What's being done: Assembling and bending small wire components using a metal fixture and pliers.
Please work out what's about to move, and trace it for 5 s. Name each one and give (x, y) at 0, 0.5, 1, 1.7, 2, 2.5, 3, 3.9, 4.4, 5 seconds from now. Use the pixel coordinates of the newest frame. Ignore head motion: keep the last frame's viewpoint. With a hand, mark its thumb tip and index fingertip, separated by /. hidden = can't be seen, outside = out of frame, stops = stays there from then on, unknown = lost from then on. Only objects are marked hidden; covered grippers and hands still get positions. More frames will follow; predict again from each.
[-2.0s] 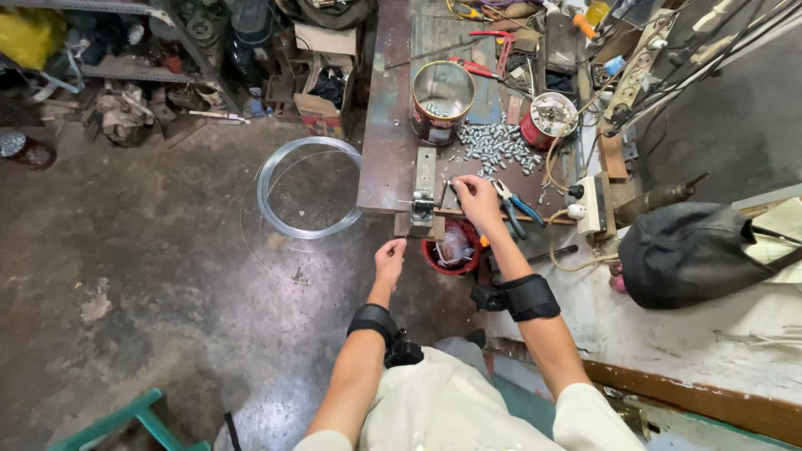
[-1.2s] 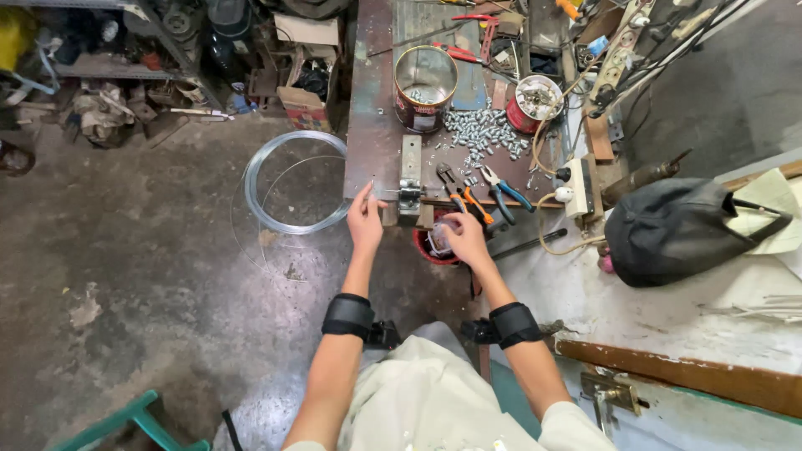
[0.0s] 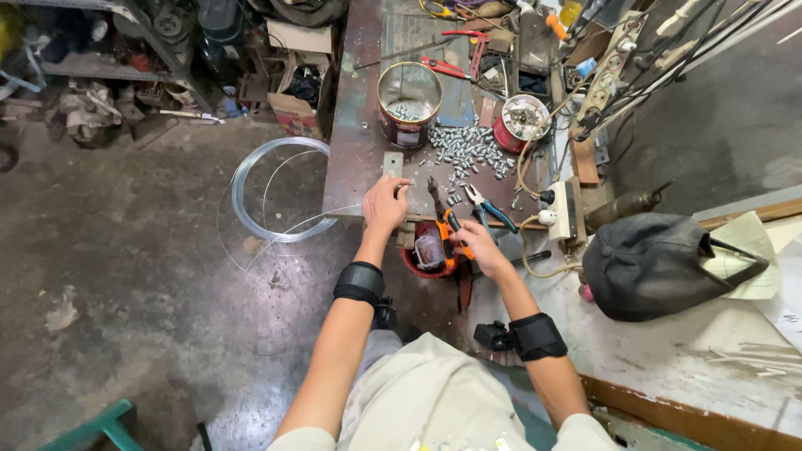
orange-handled cutting pliers: (445, 219) (432, 223) (429, 218) (430, 214) (431, 211) (450, 210) (443, 208) (448, 223) stops
thin length of wire: (301, 224) (306, 223) (302, 221) (302, 220) (300, 220) (304, 222) (339, 230) (369, 275) (375, 289) (374, 286)
metal fixture crank handle: hidden hidden hidden hidden hidden hidden hidden (414, 221) (419, 222) (417, 204)
left hand: (405, 187)/(409, 182) (404, 187)/(405, 181) (405, 187)/(405, 181) (406, 188)/(408, 183) (406, 187)/(408, 182) (406, 187)/(412, 180) (393, 175)/(395, 164) (383, 221)/(383, 217) (391, 224)/(392, 217) (389, 225)/(388, 215)
right hand: (455, 234)/(449, 230) (446, 234)/(438, 229) (441, 226)/(445, 227) (431, 247)/(431, 238) (434, 234)/(441, 220) (446, 230)/(462, 219) (434, 232)/(459, 210) (398, 236)/(419, 214) (402, 234)/(418, 212) (397, 233)/(415, 208)

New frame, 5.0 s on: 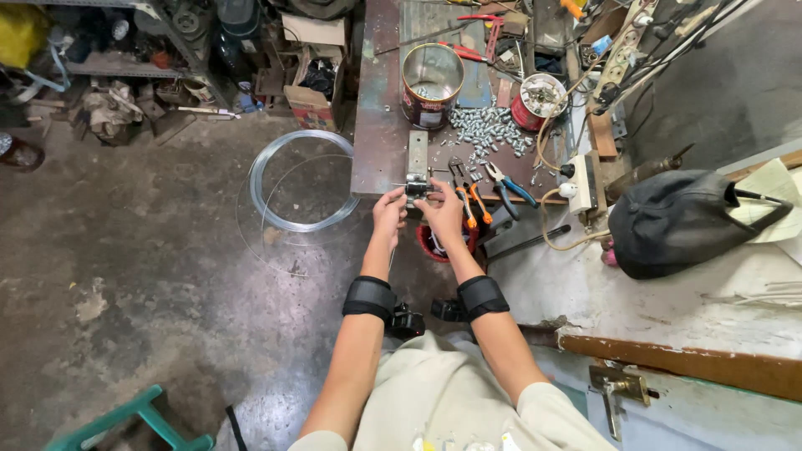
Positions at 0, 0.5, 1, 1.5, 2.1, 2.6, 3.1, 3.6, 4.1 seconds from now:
metal fixture crank handle: (434, 173) (434, 173) (434, 173) (430, 170) (427, 196) (433, 211) (434, 207) (433, 194) (430, 173)
left hand: (406, 197)/(405, 188) (406, 197)/(406, 188) (406, 197)/(406, 187) (405, 193)/(404, 184) (402, 195)/(402, 189) (403, 210)/(400, 203) (401, 221)/(400, 215) stops
right hand: (415, 203)/(432, 178) (415, 203)/(432, 179) (414, 203)/(432, 178) (441, 184)/(432, 159) (424, 216)/(430, 187) (429, 232)/(432, 206) (430, 227)/(436, 209) (440, 204)/(437, 198) (438, 165)/(435, 162)

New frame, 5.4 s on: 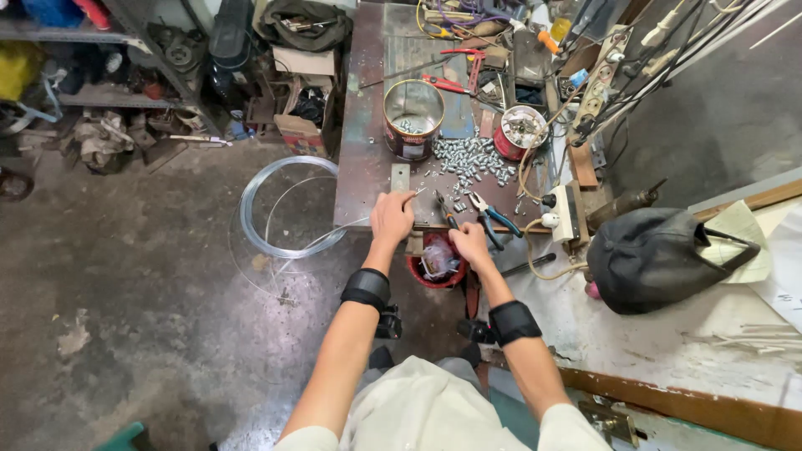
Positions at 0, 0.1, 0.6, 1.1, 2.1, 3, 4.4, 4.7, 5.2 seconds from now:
orange-handled cutting pliers: (447, 214) (452, 219) (439, 228) (435, 227) (443, 237) (441, 255) stops
thin length of wire: (320, 239) (320, 243) (311, 250) (318, 245) (380, 267) (351, 294) (382, 292) stops
metal fixture crank handle: hidden hidden hidden hidden (425, 232) (423, 234) (421, 221) (420, 217) (422, 211)
left hand: (408, 201)/(414, 194) (408, 201)/(415, 193) (410, 203)/(417, 194) (409, 205)/(417, 198) (380, 217)/(395, 236) (388, 228)/(392, 228) (394, 231)/(396, 224) stops
right hand: (452, 234)/(460, 240) (457, 237)/(458, 241) (454, 243)/(448, 236) (441, 242)/(440, 235) (442, 247)/(459, 226) (424, 242)/(441, 221) (421, 223)/(420, 215) (421, 224)/(420, 214) (427, 215)/(425, 203)

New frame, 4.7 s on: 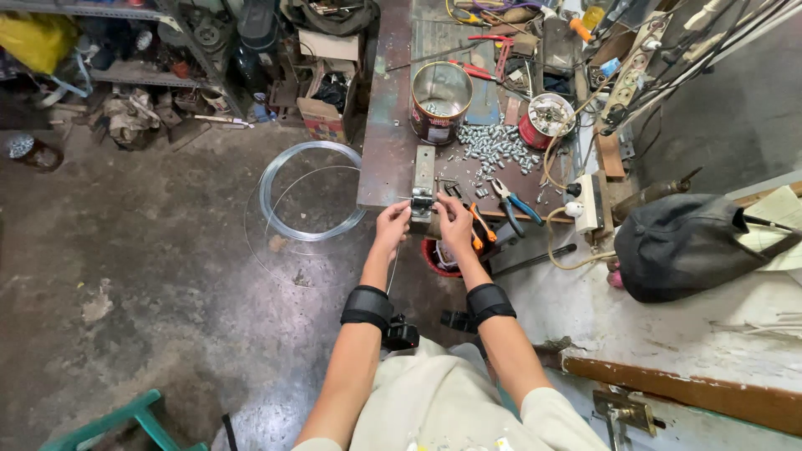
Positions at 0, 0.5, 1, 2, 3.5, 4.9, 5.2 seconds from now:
orange-handled cutting pliers: (472, 213) (472, 213) (472, 213) (472, 213) (472, 213) (462, 182) (461, 184)
thin length of wire: (392, 272) (393, 271) (394, 268) (396, 266) (335, 234) (346, 218) (348, 218)
metal fixture crank handle: (437, 198) (439, 192) (437, 193) (441, 219) (444, 214) hidden hidden
left hand: (410, 209)/(413, 203) (411, 211)/(413, 204) (410, 208)/(410, 205) (410, 208)/(410, 202) (415, 184)/(417, 178) (436, 167)/(434, 164) (435, 168)/(436, 162)
right hand: (438, 204)/(437, 195) (445, 195)/(443, 184) (436, 203)/(440, 178) (447, 229)/(445, 221) (451, 237)/(454, 222) (468, 229)/(462, 214) (466, 222)/(463, 213)

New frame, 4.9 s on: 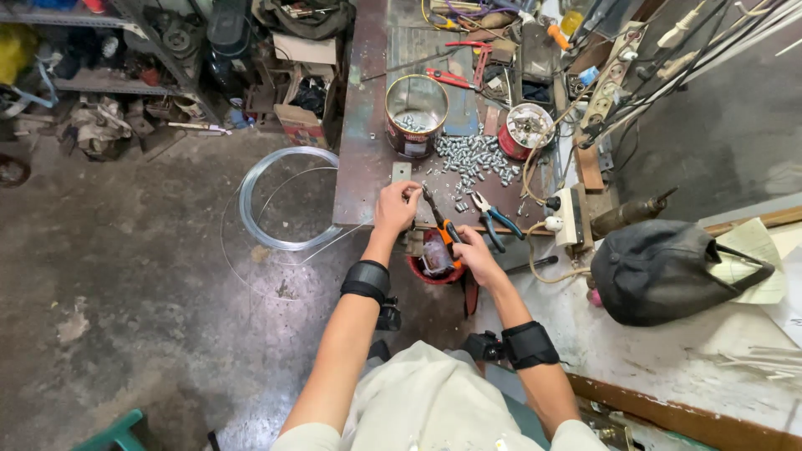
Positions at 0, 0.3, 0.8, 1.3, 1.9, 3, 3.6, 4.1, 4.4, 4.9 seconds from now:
thin length of wire: (328, 244) (330, 244) (331, 243) (332, 241) (335, 243) (418, 294) (402, 260) (393, 256) (385, 297) (378, 294)
left hand: (420, 190)/(418, 186) (419, 190)/(420, 184) (420, 190)/(420, 186) (419, 190)/(422, 185) (420, 190)/(425, 182) (388, 192)/(394, 199) (400, 211)/(404, 214) (375, 218)/(379, 208) (388, 225)/(390, 212) (392, 228)/(393, 220)
right hand: (455, 251)/(448, 236) (452, 243)/(449, 234) (438, 242)/(440, 236) (450, 237)/(458, 222) (444, 239)/(458, 217) (404, 228)/(398, 233) (405, 237)/(405, 243) (416, 228)/(423, 222) (410, 225)/(425, 209) (412, 222)/(423, 211)

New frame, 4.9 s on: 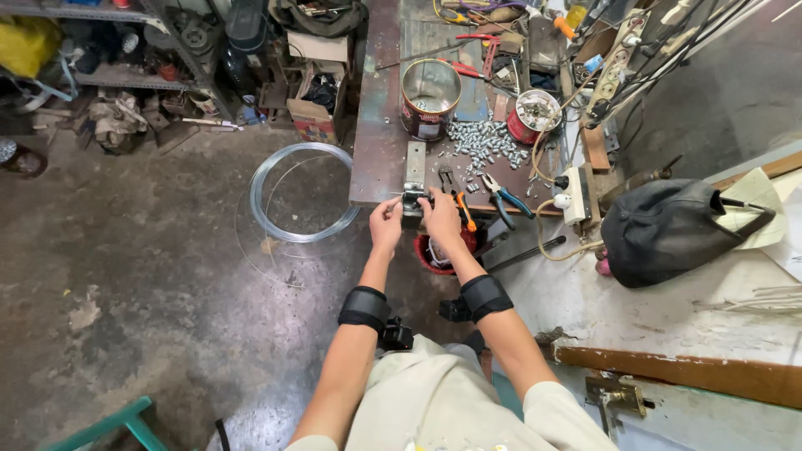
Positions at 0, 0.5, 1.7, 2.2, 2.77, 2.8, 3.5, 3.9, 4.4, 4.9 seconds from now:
metal fixture crank handle: (429, 198) (428, 195) (428, 186) (427, 199) (425, 219) (425, 219) (432, 200) (431, 183) (426, 190) (428, 211)
right hand: (421, 199)/(432, 188) (420, 200)/(429, 191) (432, 197)/(431, 170) (426, 209)/(429, 187) (427, 237)/(429, 227) (428, 237)/(430, 229) (441, 196)/(433, 194) (440, 169)/(431, 165) (428, 179)/(437, 182) (429, 210)/(435, 213)

